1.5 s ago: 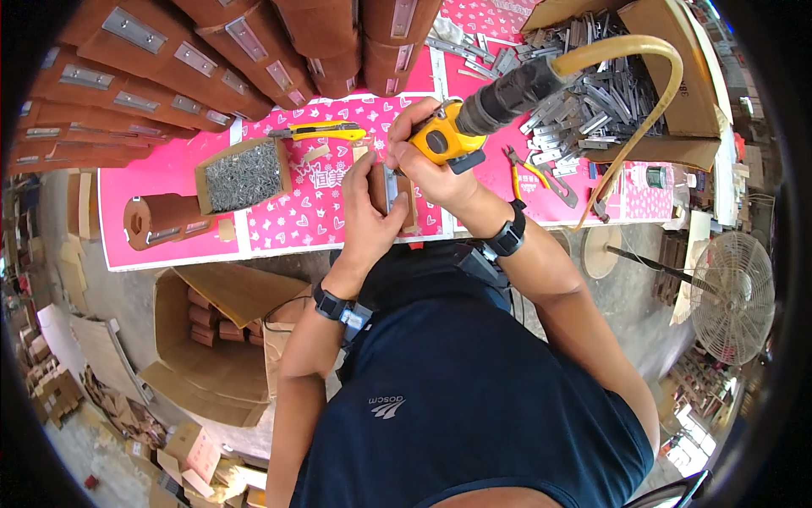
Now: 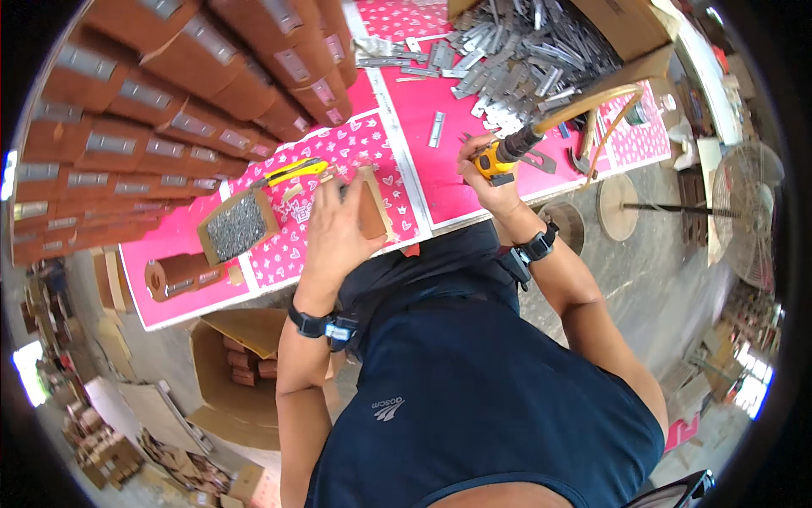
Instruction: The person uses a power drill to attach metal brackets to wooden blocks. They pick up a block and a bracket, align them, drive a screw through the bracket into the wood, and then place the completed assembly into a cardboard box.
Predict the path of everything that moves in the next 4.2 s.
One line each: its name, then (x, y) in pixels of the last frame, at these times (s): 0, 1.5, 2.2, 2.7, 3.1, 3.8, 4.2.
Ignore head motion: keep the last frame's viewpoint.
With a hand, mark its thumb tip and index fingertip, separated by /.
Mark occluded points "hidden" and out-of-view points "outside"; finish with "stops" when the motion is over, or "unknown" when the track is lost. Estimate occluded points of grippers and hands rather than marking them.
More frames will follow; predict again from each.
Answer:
yellow pneumatic drill: (500, 156) (470, 190) (466, 188) (465, 188) (468, 183) (475, 166) (478, 164)
silver metal bracket: (436, 130) (426, 138) (341, 183) (355, 208) stops
left hand: (381, 230)/(360, 169) (423, 145)/(423, 126) (339, 174)/(338, 153) (353, 199)/(350, 178) (368, 242)/(344, 171) (340, 228)/(302, 179) (253, 225)/(245, 223)
right hand: (461, 162)/(466, 148) (449, 185)/(459, 172) (442, 184)/(451, 169) (442, 183)/(452, 169) (442, 179)/(451, 166) (445, 172)/(453, 155) (448, 168)/(458, 153)

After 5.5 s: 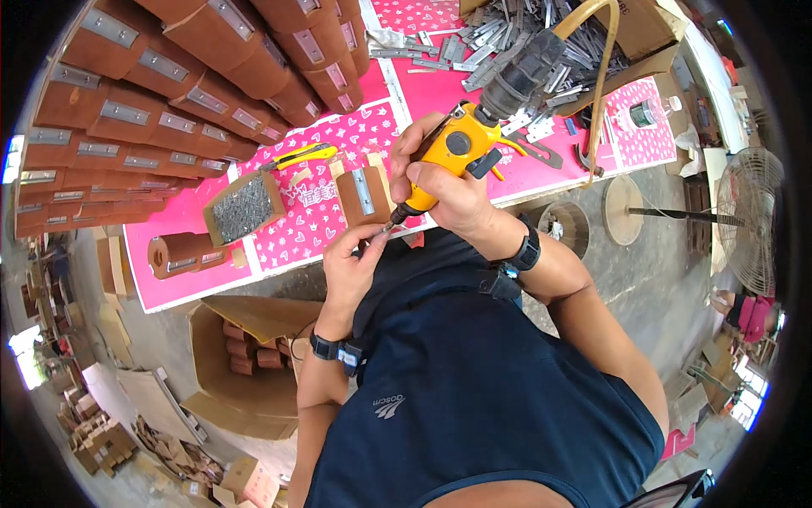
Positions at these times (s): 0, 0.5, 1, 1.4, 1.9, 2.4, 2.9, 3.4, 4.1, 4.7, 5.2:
yellow pneumatic drill: (464, 137) (456, 138) (443, 148) (395, 136) (390, 143) (391, 136) (398, 141) (414, 153) (423, 134) (418, 136) (417, 137)
small metal screw: (384, 230) (386, 230) (380, 221) (365, 200) (368, 201) stops
left hand: (382, 232)/(380, 223) (386, 232)/(382, 224) (379, 224)/(373, 216) (367, 204)/(360, 196) (382, 216)/(355, 190) (373, 205)/(366, 200) (379, 208)/(360, 190) (372, 207)/(363, 194) stops
right hand: (410, 169)/(408, 144) (402, 173)/(400, 146) (384, 183)/(382, 161) (353, 166)/(351, 145) (348, 175)/(344, 158) (350, 170)/(349, 152) (355, 171)/(355, 153) (366, 179)/(363, 158) (375, 161)/(377, 135) (369, 165)/(371, 142) (369, 165)/(370, 143)

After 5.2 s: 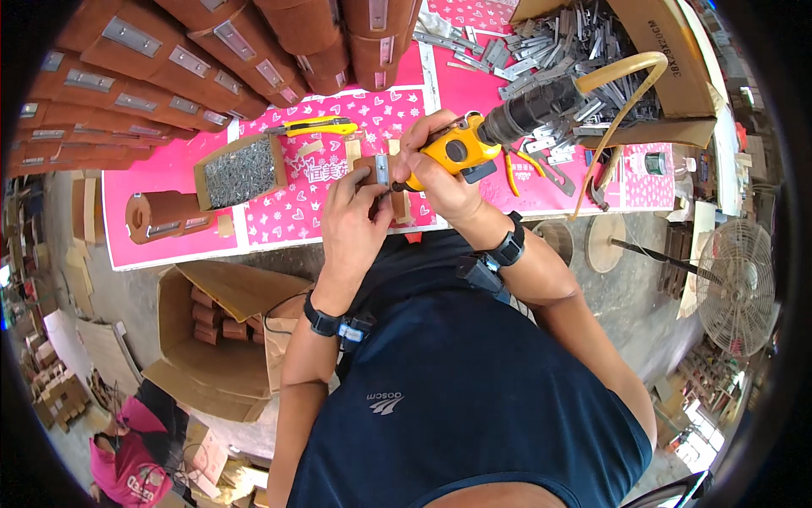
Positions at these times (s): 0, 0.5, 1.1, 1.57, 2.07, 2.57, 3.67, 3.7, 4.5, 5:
yellow pneumatic drill: (468, 141) (465, 140) (465, 146) (461, 144) (457, 147) (449, 146) (438, 139) (437, 140) (499, 158) (485, 158)
left hand: (383, 196)/(379, 184) (383, 195)/(379, 184) (383, 195)/(380, 184) (389, 203)/(373, 172) (405, 217)/(355, 155) (383, 197)/(378, 182) (404, 217)/(364, 162) (404, 217)/(364, 163) (288, 173)/(273, 161) (256, 167)/(251, 165)
right hand: (409, 157)/(416, 134) (404, 155)/(411, 132) (404, 164)/(408, 139) (402, 163)/(405, 143) (398, 161)/(405, 145) (392, 165)/(399, 146) (387, 162)/(389, 148) (387, 162)/(389, 148) (459, 162)/(463, 149) (452, 169)/(459, 153)

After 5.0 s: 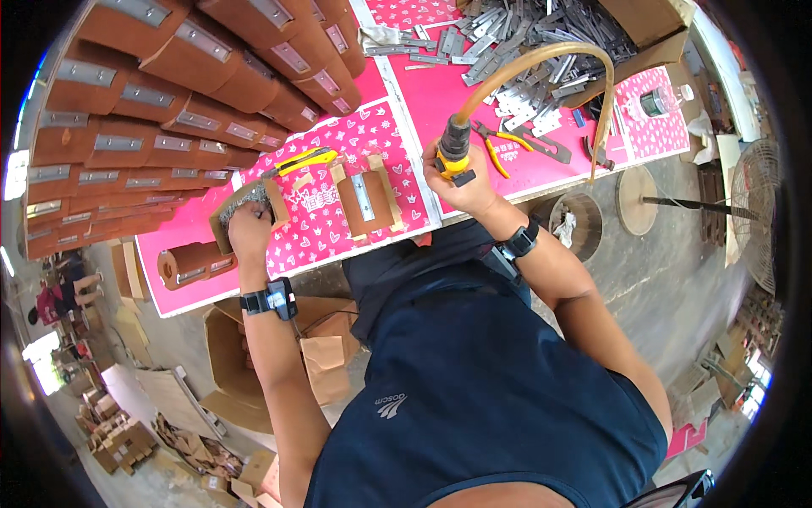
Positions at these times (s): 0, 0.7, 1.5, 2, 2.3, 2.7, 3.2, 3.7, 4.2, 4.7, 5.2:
yellow pneumatic drill: (454, 150) (460, 151) (450, 129) (442, 130) (428, 135) (384, 132) (375, 131) (384, 128) (384, 133) (387, 124) (475, 139)
small metal screw: hidden (273, 221) (382, 216) (383, 217) (381, 215) (362, 182) (365, 181) hidden hidden hidden hidden
left hand: (265, 208)/(260, 206) (266, 216)/(264, 215) (373, 219)/(375, 211) (377, 222)/(376, 215) (377, 221)/(375, 213) (359, 190)/(357, 180) (365, 187)/(359, 176) (375, 205)/(342, 169) (377, 210)/(344, 171) (373, 207)/(341, 170) (387, 225)/(365, 163)
right hand: (425, 170)/(427, 153) (428, 166)/(432, 150) (398, 163)/(392, 141) (392, 163)/(385, 141) (379, 172)/(372, 147) (344, 160)/(337, 138) (339, 160)/(333, 140) (344, 152)/(342, 137) (345, 155)/(344, 146) (351, 150)/(349, 131) (444, 157)/(444, 145)

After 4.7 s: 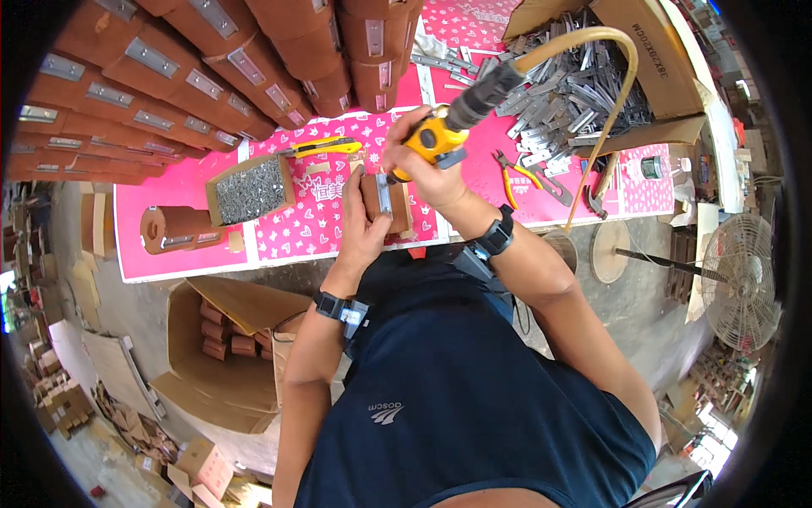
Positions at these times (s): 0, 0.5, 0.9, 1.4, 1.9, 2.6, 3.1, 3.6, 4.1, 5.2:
yellow pneumatic drill: (439, 132) (502, 167) (498, 176) (491, 188) (505, 179) (514, 177) (516, 174) (514, 169) (521, 167) (533, 149)
brown cylindrical wooden block: (386, 203) (396, 200) (390, 198) (382, 205) (111, 244) (127, 236) (124, 239) stops
silver metal bracket: (383, 194) (381, 201) (392, 193) (388, 201) (133, 246) (138, 239) (134, 246) stops
left hand: (384, 210)/(359, 165) (396, 230)/(391, 164) (375, 233)/(353, 167) (386, 209)/(352, 174) (149, 234)/(86, 245) (173, 211)/(122, 223) (169, 218)/(119, 228) (194, 219)/(146, 226) (207, 215)/(170, 221) (370, 410)/(384, 404)
right hand: (395, 147)/(400, 128) (469, 177)/(473, 166) (471, 180)/(477, 171) (461, 188)/(470, 177) (469, 182)/(479, 167) (476, 177)/(486, 166) (477, 175)/(487, 161) (475, 175)/(485, 160) (483, 168)/(493, 155) (495, 146)/(505, 135)

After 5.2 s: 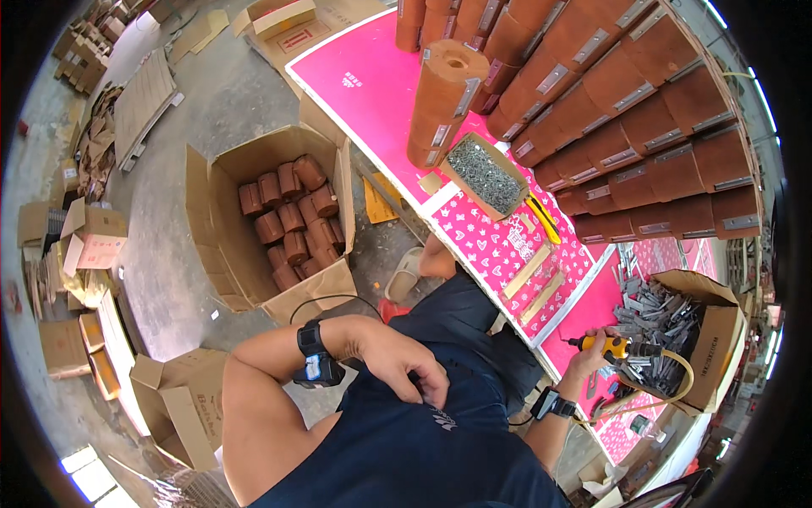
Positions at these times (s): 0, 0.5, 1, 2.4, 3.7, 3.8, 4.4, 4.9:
yellow pneumatic drill: (615, 348) (615, 344) (608, 346) (614, 333) (615, 329) (610, 328) (612, 331) (613, 349)
open cardboard box of wooden blocks: (273, 224) (273, 224) (276, 209) (291, 233) (280, 245) (277, 253) (322, 247) (309, 253)
left hand: (416, 406)/(428, 410) (345, 281)/(335, 260) (323, 272)/(312, 268) (373, 184)/(356, 176) (322, 181)/(319, 203) (327, 184)/(317, 191) (416, 230)/(394, 244) (350, 213)/(333, 199)

